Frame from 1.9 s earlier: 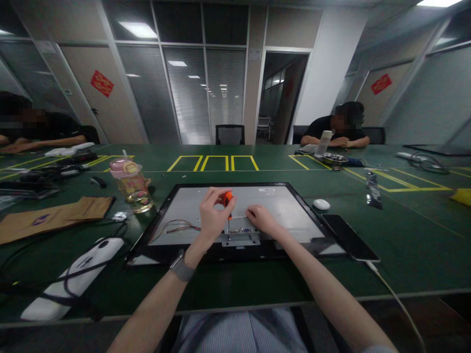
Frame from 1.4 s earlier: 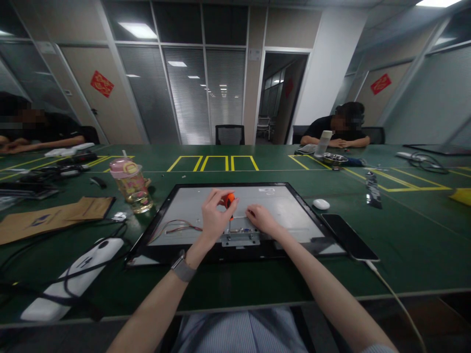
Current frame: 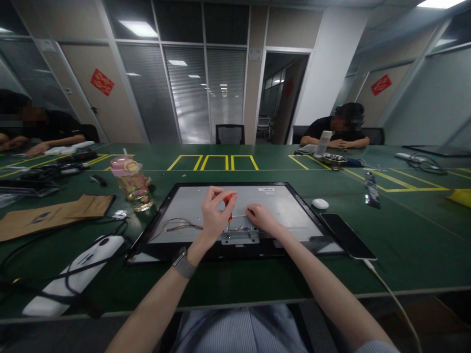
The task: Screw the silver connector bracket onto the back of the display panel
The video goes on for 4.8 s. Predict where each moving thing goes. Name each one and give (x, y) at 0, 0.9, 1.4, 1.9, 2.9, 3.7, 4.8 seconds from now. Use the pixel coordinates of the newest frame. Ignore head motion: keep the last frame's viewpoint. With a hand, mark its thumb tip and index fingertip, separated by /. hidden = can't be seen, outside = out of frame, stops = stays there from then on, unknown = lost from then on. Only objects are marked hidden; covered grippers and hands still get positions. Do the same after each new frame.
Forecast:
left hand: (234, 196)/(237, 193) (229, 195)/(239, 190) (223, 193)/(234, 190) (217, 193)/(224, 190) (218, 195)/(221, 188) (220, 196)/(221, 189) (218, 197)/(224, 191)

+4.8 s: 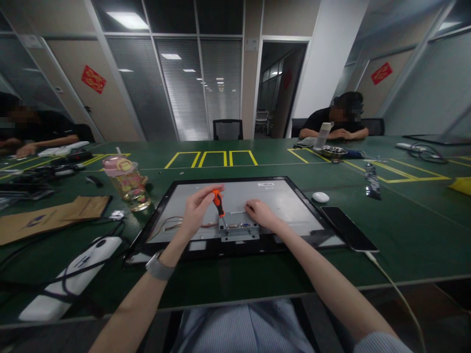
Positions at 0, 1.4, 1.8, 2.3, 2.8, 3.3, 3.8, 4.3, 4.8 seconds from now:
left hand: (215, 194)/(221, 188) (214, 195)/(220, 188) (214, 200)/(221, 190) (211, 202)/(222, 197) (215, 201)/(223, 193) (215, 205)/(224, 198) (217, 199)/(223, 194) (220, 198)/(224, 189) (219, 197)/(220, 186)

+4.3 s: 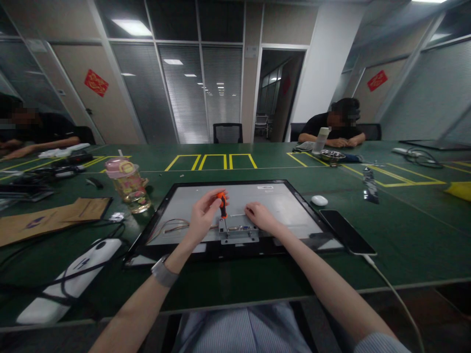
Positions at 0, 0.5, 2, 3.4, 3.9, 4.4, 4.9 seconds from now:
left hand: (221, 200)/(225, 191) (220, 199)/(220, 189) (215, 197)/(220, 193) (215, 195)/(219, 193) (217, 197)/(220, 192) (214, 196)/(216, 193) (212, 195)/(217, 189)

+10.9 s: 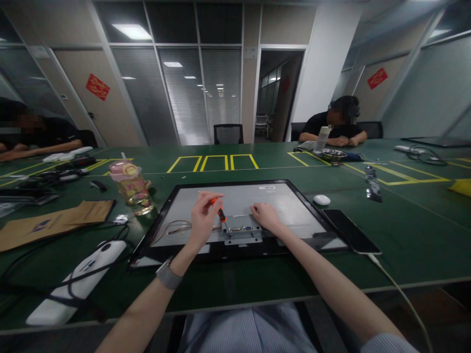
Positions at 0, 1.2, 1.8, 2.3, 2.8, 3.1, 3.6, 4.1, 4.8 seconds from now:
right hand: (252, 207)/(255, 214) (251, 207)/(254, 214) (250, 209)/(254, 214) (248, 210)/(253, 216) stops

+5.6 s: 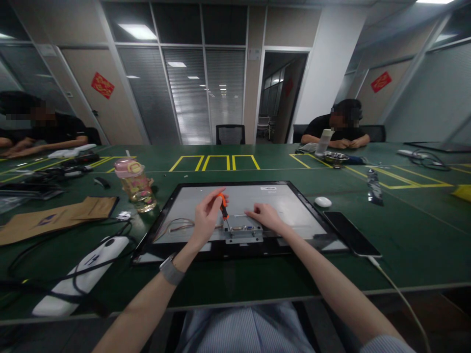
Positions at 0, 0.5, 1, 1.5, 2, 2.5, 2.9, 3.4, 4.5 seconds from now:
orange and black screwdriver: (224, 211) (224, 211) (225, 211) (225, 211) (225, 210) (225, 211) (227, 211) (233, 210) (265, 206)
left hand: (221, 198)/(225, 189) (224, 200)/(226, 193) (225, 201)/(226, 192) (223, 202)/(223, 189) (225, 203)/(225, 192) (228, 204)/(226, 191) (230, 207)/(232, 194) (232, 205)/(228, 196) (274, 208)/(278, 207)

